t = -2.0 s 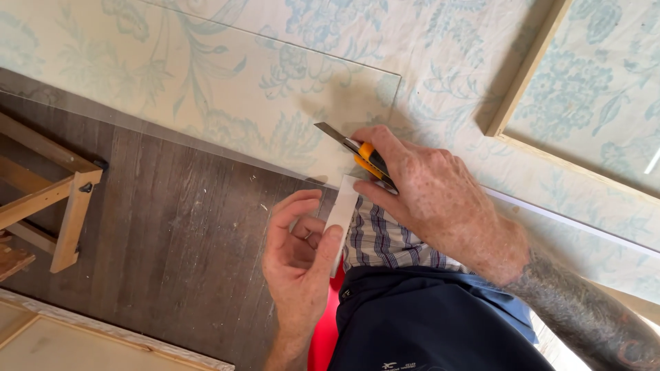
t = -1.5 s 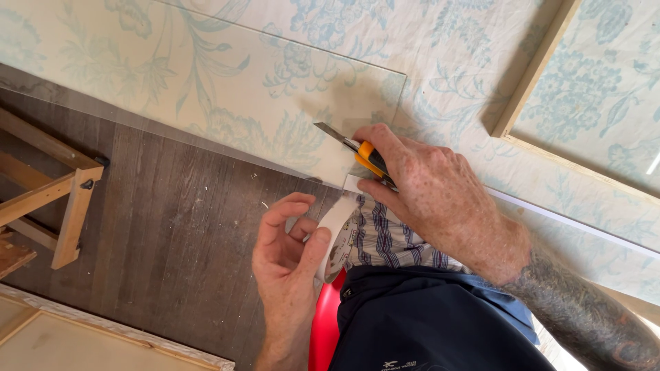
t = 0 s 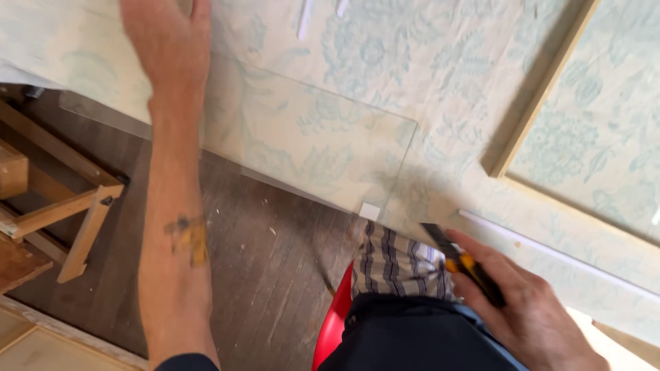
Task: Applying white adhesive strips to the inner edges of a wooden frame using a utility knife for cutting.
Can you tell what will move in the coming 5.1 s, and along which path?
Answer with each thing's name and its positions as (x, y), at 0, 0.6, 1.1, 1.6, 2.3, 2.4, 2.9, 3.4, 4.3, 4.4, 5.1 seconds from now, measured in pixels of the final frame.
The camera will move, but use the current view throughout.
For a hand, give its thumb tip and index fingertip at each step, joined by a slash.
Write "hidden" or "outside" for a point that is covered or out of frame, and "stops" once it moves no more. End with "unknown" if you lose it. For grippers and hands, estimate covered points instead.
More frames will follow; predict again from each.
yellow and black utility knife: (466, 266) (417, 271) (415, 269) (413, 270) (401, 264) (401, 264) (397, 265) outside outside outside outside
right hand: (453, 288)/(448, 230) (403, 276)/(397, 227) (401, 273)/(393, 225) (399, 273)/(392, 226) (390, 273)/(381, 225) (390, 272)/(380, 225) (385, 275)/(376, 227) outside/(605, 327) outside outside outside

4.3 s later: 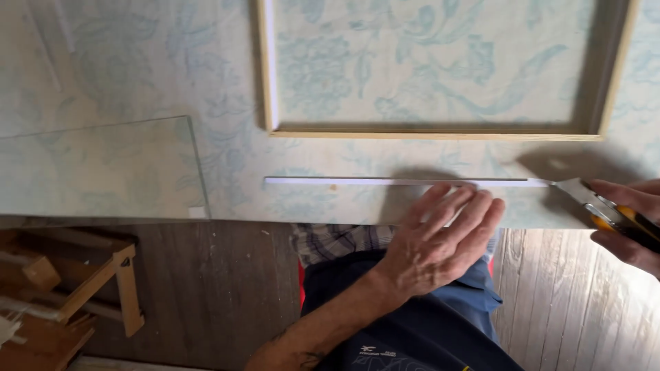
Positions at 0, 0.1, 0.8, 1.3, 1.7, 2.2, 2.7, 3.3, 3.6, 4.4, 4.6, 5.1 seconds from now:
yellow and black utility knife: (617, 217) (617, 219) (647, 228) (621, 224) (617, 223) (617, 223) (614, 225) (648, 239) outside (249, 251) (239, 247) (241, 247)
left hand: (492, 218)/(498, 202) (491, 220)/(499, 203) (514, 221)/(510, 193) (515, 218)/(520, 189) (512, 215)/(515, 191) (519, 220)/(518, 182) (524, 221)/(519, 180) (532, 238)/(528, 179) (541, 234)/(515, 179) (223, 243)/(207, 236) (216, 234)/(201, 225) (217, 231)/(206, 219)
right hand: (598, 234)/(597, 184) (595, 233)/(591, 185) (611, 242)/(608, 185) (591, 241)/(577, 185) (590, 239)/(576, 185) (590, 239)/(574, 183) (588, 239)/(573, 183) (608, 247)/(604, 186) (617, 259)/(619, 196) (245, 258)/(220, 217) (237, 254)/(216, 216) (238, 255)/(221, 216)

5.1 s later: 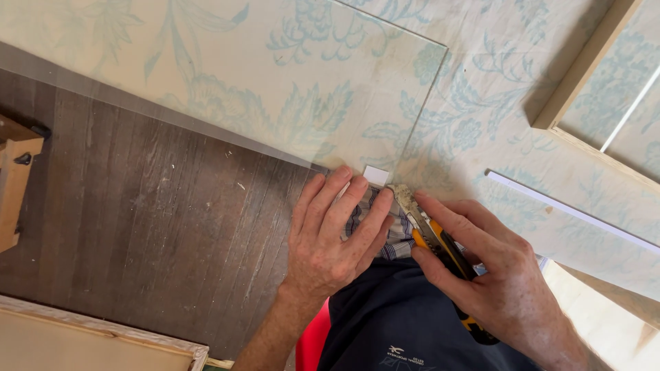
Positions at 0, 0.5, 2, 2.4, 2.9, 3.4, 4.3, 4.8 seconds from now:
yellow and black utility knife: (441, 250) (440, 249) (430, 254) (534, 292) outside (641, 307) stops
small sliver of white tape: hidden hidden (365, 190) (480, 221) (631, 252) (609, 229) (614, 229) (615, 230)
left hand: (390, 214)/(390, 194) (388, 215)/(388, 194) (375, 215)/(366, 199) (445, 253)/(452, 251) (619, 289)/(625, 253) (618, 275)/(617, 243) (617, 273)/(616, 233) (616, 273)/(613, 232)
right hand: (419, 255)/(416, 199) (416, 254)/(415, 198) (411, 261)/(415, 203) (513, 294)/(537, 243) (650, 323)/outside (630, 306)/(654, 257) (630, 302)/(648, 252) (634, 303)/(653, 252)

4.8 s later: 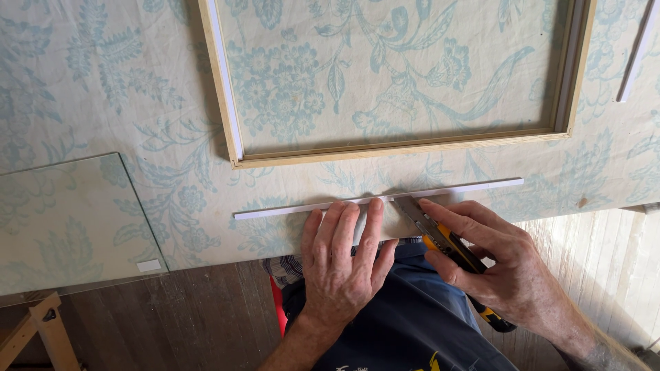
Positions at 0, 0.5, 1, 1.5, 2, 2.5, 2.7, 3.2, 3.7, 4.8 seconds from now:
yellow and black utility knife: (452, 250) (453, 250) (481, 252) outside outside outside stops
left hand: (396, 240)/(376, 204) (408, 239)/(385, 200) (409, 232)/(387, 196) (407, 242)/(375, 207) (468, 215)/(482, 209) (469, 205)/(484, 198) (465, 204)/(480, 199) (459, 210)/(477, 204) (358, 242)/(350, 219) (370, 254)/(356, 232)
right hand: (430, 258)/(422, 203) (430, 256)/(420, 203) (457, 256)/(452, 200) outside (656, 154)/outside (510, 191)/(504, 190) (506, 189)/(505, 191) (509, 188)/(516, 195) (393, 207)/(403, 212) (248, 235)/(274, 236)

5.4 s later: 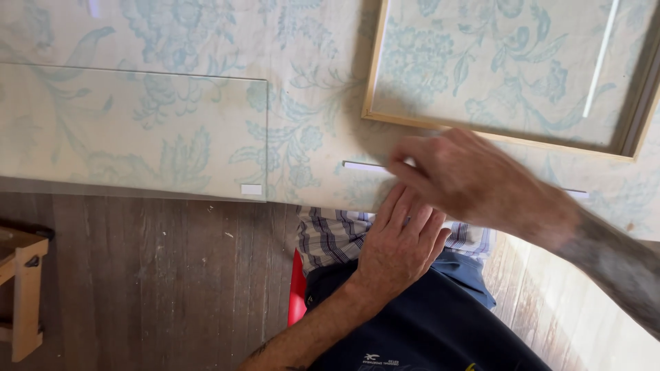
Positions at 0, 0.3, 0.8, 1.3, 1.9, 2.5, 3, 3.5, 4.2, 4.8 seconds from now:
long narrow white strip: (464, 179) (472, 181) (505, 211) (584, 233) (575, 235) (570, 247) (546, 231) (408, 225) (421, 209) (431, 209)
left hand: (447, 226)/(443, 199) (435, 239)/(436, 222) (409, 221)/(407, 202) (525, 246)/(532, 227) (522, 237)/(531, 215) (519, 233)/(524, 209) (488, 223)/(492, 200) (303, 207)/(296, 191) (362, 187)/(353, 150) (502, 216)/(508, 208)
right hand: (392, 167)/(404, 186) (398, 175)/(401, 169) (468, 232)/(475, 213) (606, 275)/(581, 250) (600, 261)/(589, 241) (623, 258)/(611, 237) (590, 240)/(565, 216) (478, 178)/(471, 168) (525, 242)/(530, 215) (533, 231)/(537, 219)

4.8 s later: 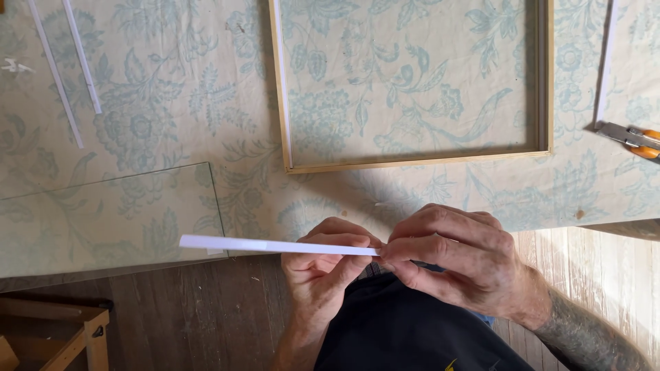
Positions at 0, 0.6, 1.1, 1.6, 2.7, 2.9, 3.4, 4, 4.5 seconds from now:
right hand: (388, 262)/(389, 252) (392, 263)/(385, 249) (396, 265)/(386, 252) (395, 266)/(391, 256) (403, 267)/(389, 255) stops

